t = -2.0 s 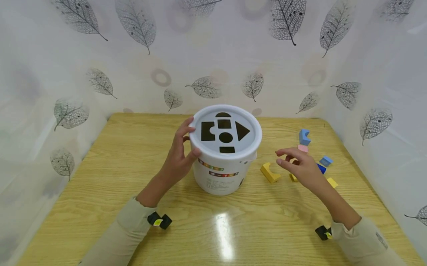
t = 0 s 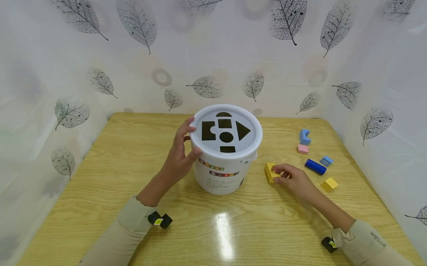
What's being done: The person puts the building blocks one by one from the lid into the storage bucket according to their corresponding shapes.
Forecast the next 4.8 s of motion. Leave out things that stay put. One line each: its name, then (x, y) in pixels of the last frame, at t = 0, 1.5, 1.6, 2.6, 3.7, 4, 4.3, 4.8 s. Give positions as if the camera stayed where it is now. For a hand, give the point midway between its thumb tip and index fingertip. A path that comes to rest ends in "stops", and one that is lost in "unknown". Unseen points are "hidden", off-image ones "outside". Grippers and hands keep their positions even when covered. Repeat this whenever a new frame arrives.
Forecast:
yellow arch block: (272, 173) (283, 128) (281, 126) (220, 126) (211, 126) (208, 126) stops
right hand: (273, 175) (285, 135) (284, 133) (222, 132) (211, 131) (208, 131) (205, 132) (204, 134)

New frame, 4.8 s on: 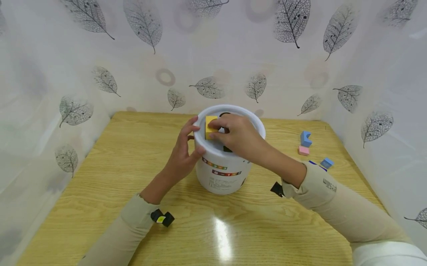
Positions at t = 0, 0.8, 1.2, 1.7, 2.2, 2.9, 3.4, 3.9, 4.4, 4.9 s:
light blue arch block: (306, 139) (306, 139) (306, 139) (306, 139) (306, 139) (306, 139) (306, 138) (306, 138) (306, 132) (297, 126)
right hand: (208, 133) (252, 121) (281, 123) (305, 129) (307, 130) (306, 135) (306, 137) (306, 136) (305, 129) (295, 124)

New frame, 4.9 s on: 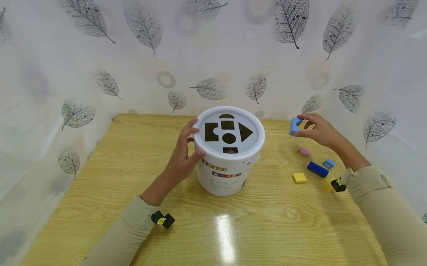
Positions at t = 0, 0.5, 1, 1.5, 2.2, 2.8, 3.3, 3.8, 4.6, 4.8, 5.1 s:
light blue arch block: (295, 126) (283, 122) (273, 110) (248, 109) (217, 123) (210, 128) (211, 129) hidden hidden hidden hidden
right hand: (296, 125) (283, 121) (273, 109) (249, 107) (215, 120) (209, 126) (210, 127) (211, 129) (261, 123) (271, 134) (280, 150)

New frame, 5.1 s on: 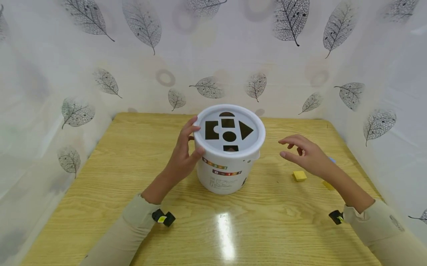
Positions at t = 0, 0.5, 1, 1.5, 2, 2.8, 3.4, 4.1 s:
right hand: (280, 149) (293, 168) (301, 176) (301, 178) (300, 178) (298, 173) stops

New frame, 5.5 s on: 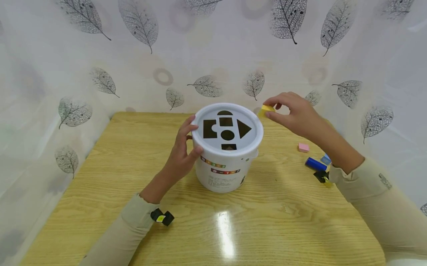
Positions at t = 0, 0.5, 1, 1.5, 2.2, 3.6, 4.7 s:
yellow half-round block: (266, 112) (234, 109) (223, 110) hidden hidden hidden hidden
dark blue cylinder block: (316, 165) (316, 165) (316, 165) (316, 165) (316, 165) (313, 163) (301, 162)
right hand: (265, 110) (233, 109) (222, 109) (229, 109) (278, 126) (308, 161) (298, 155)

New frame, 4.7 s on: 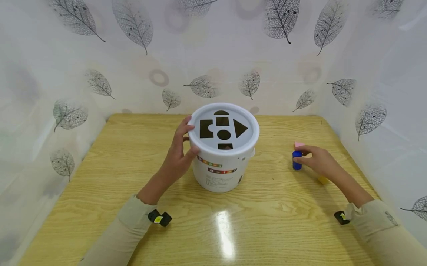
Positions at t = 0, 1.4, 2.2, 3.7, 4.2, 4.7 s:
dark blue cylinder block: (297, 160) (275, 120) (237, 116) hidden hidden hidden
right hand: (294, 154) (275, 114) (236, 110) (225, 129) (263, 123) (296, 136)

